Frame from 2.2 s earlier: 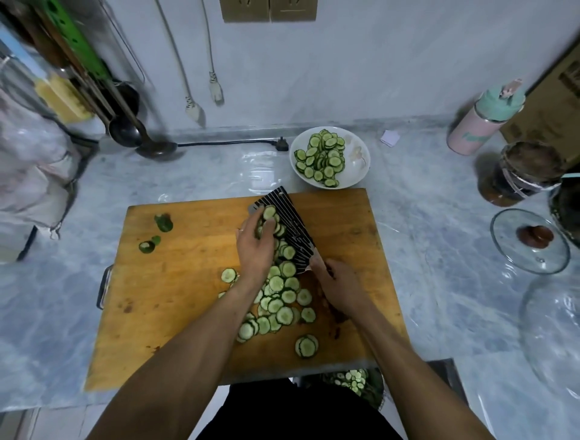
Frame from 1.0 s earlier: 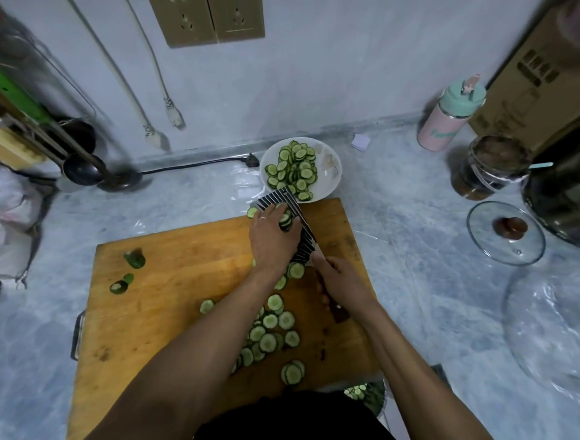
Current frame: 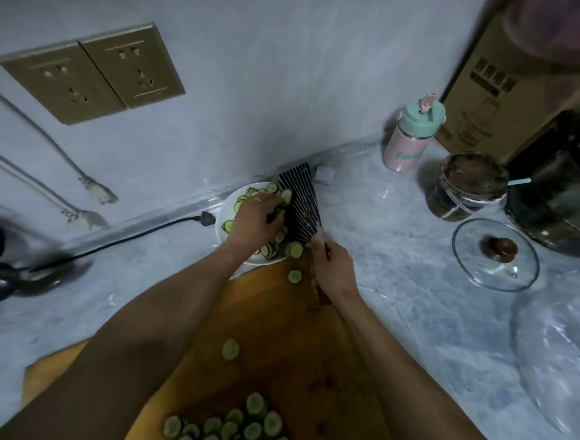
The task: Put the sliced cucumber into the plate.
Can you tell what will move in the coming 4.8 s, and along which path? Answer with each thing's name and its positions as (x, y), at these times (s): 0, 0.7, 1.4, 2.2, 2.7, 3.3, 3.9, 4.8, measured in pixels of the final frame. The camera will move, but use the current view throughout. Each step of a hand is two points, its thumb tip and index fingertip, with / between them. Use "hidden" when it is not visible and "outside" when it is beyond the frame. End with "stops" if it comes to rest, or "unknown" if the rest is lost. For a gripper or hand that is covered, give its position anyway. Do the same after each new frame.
black striped cleaver: (303, 209) (302, 207) (301, 208) (306, 205) (310, 209) (344, 289) (332, 350) (294, 398)
batch of cucumber slices: (277, 218) (275, 236) (264, 215) (264, 215) (264, 215) (264, 215) hidden hidden
batch of cucumber slices: (231, 425) (231, 425) (231, 425) (231, 425) (231, 425) (231, 425) (231, 425) outside
left hand: (281, 212)/(282, 201) (275, 210)/(278, 199) (290, 249)/(295, 238) (276, 264)/(292, 240) (267, 265)/(277, 237) (294, 304)/(302, 272) (232, 388)/(225, 361) outside/(174, 414)
right hand: (318, 234)/(312, 257) (318, 234)/(314, 257) (316, 232)/(312, 255) (321, 230)/(318, 250) (321, 231)/(318, 254) (371, 323)/(364, 353) (374, 378)/(383, 415) (340, 423)/outside

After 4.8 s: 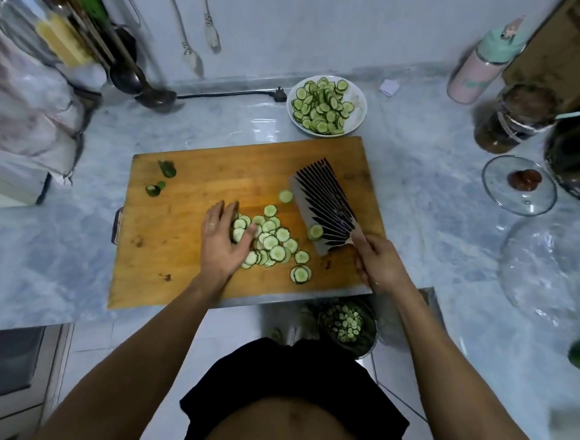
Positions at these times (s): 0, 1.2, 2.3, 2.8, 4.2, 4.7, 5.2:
black striped cleaver: (324, 208) (302, 214) (293, 222) (289, 225) (319, 174) (345, 119) (356, 90)
batch of cucumber slices: (266, 241) (268, 236) (279, 233) (282, 228) (312, 163) (341, 107) (353, 73)
left hand: (253, 223)/(235, 202) (260, 228)/(232, 210) (289, 275)/(262, 228) (277, 228)/(261, 207) (330, 182)/(313, 158) (349, 131)/(337, 113) (351, 91)/(341, 80)
right hand: (353, 229)/(358, 255) (325, 241)/(323, 268) (319, 249)/(314, 269) (309, 256)/(306, 278) (338, 200)/(340, 225) (357, 147)/(353, 178) (365, 104)/(362, 126)

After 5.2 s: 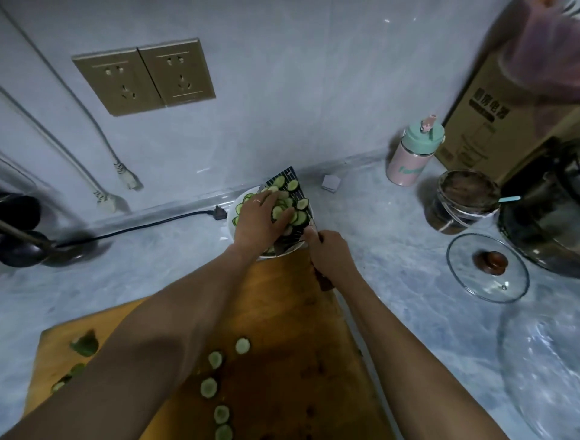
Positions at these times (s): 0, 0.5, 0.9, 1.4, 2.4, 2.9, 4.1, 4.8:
black striped cleaver: (295, 213) (300, 208) (301, 209) (309, 208) (313, 219) (321, 234) (263, 374) (299, 247)
batch of cucumber slices: (285, 207) (288, 207) (279, 202) (278, 214) (266, 221) stops
small handful of cucumber slices: (216, 387) (216, 387) (216, 387) (216, 387) (216, 387) (216, 387) (240, 364) (283, 224)
left hand: (290, 209)/(279, 195) (289, 219)/(290, 211) (285, 236)/(297, 223) (283, 234)/(287, 229) (275, 206)/(282, 192) (268, 258)/(268, 243) (200, 354)/(217, 333) (293, 246)/(299, 222)
right hand: (308, 225)/(311, 250) (312, 223)/(320, 244) (320, 223)/(321, 245) (332, 222)/(331, 243) (340, 232)/(345, 257) (346, 262)/(341, 291) (298, 406)/(311, 437) (323, 264)/(329, 298)

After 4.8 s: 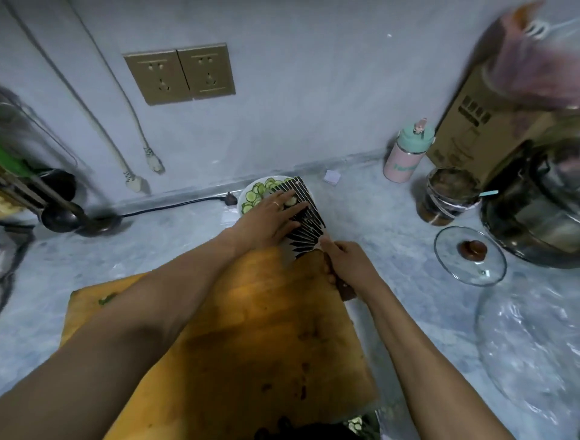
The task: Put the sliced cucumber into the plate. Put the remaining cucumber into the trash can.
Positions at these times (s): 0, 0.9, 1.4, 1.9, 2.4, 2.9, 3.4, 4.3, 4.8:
black striped cleaver: (303, 222) (318, 204) (276, 277) (204, 306) (201, 305) (192, 306) (192, 306) (192, 306) (197, 318)
stubby cucumber end piece: (97, 329) (97, 329) (97, 329) (97, 329) (97, 329) (103, 324) (67, 341) (118, 332) (123, 368)
tapered dark green cucumber end piece: (108, 298) (108, 298) (108, 298) (108, 298) (108, 298) (108, 298) (108, 298) (122, 334) (131, 356)
left hand: (297, 222)/(303, 203) (276, 218)/(279, 207) (220, 316)/(226, 308) (109, 364)/(103, 350) (100, 352)/(73, 335) (107, 325)/(99, 315) (77, 330)/(81, 324) (119, 330)/(112, 311) (124, 346)/(127, 341)
right hand: (322, 235)/(326, 263) (340, 220)/(338, 247) (303, 308)/(314, 331) (226, 334)/(236, 358) (216, 346)/(228, 359) (192, 324)/(205, 329) (128, 304)/(135, 300) (186, 320)/(202, 310) (214, 356)/(216, 359)

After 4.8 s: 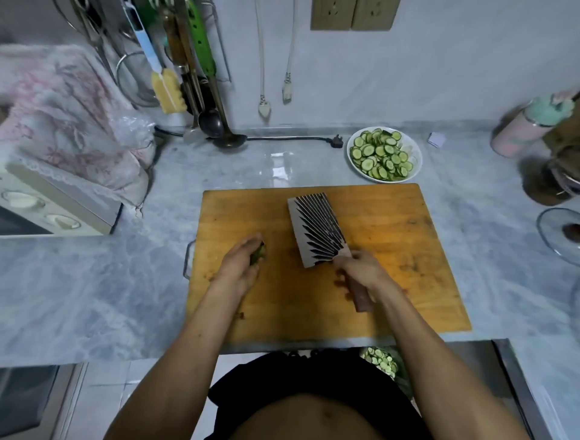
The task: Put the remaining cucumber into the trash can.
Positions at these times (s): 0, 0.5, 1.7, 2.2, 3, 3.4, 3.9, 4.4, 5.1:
black striped cleaver: (317, 231) (426, 220) (402, 246) (347, 286) (260, 275) (251, 289) (225, 291) (275, 254) (299, 244)
stubby cucumber end piece: (255, 257) (317, 257) (319, 270) (304, 285) (188, 295) (181, 311) (189, 299) (195, 289) (213, 277)
tapered dark green cucumber end piece: (258, 250) (320, 250) (318, 261) (308, 275) (193, 285) (188, 301) (195, 289) (202, 279) (220, 269)
left hand: (262, 237)/(262, 235) (333, 240)/(330, 239) (333, 252)/(334, 252) (320, 266)/(317, 270) (197, 276)/(198, 279) (188, 290)/(186, 294) (196, 281)/(195, 283) (201, 270)/(201, 271) (220, 257)/(220, 260)
right hand: (333, 263)/(334, 266) (443, 254)/(444, 256) (432, 299)/(423, 288) (374, 353)/(368, 331) (274, 311)/(279, 335) (273, 319)/(279, 338) (245, 320)/(253, 336) (287, 279)/(286, 298) (308, 271)/(307, 285)

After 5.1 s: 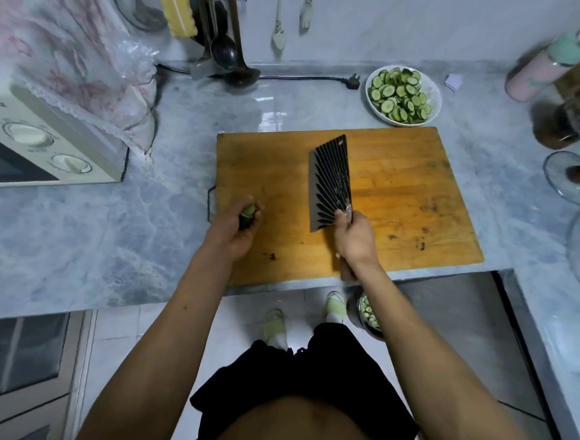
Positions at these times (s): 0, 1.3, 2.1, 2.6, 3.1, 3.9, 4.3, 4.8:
black striped cleaver: (330, 185) (392, 181) (385, 205) (356, 209) (367, 227) (369, 230) (366, 220) (379, 232)
stubby cucumber end piece: (246, 219) (301, 216) (301, 208) (325, 201) (337, 236) (330, 202) (332, 200) (359, 227)
tapered dark green cucumber end piece: (249, 212) (302, 213) (302, 203) (324, 197) (334, 221) (333, 204) (333, 196) (360, 223)
left hand: (253, 198)/(253, 201) (304, 204)/(301, 200) (310, 203)/(301, 191) (315, 194)/(325, 190) (327, 212)/(330, 209) (340, 199)/(323, 190) (340, 192)/(337, 186) (369, 217)/(364, 210)
right hand: (341, 211)/(341, 224) (408, 225)/(407, 220) (402, 228)/(398, 250) (375, 233)/(377, 256) (386, 248)/(386, 273) (387, 253)/(388, 277) (382, 246)/(377, 271) (387, 263)/(385, 282)

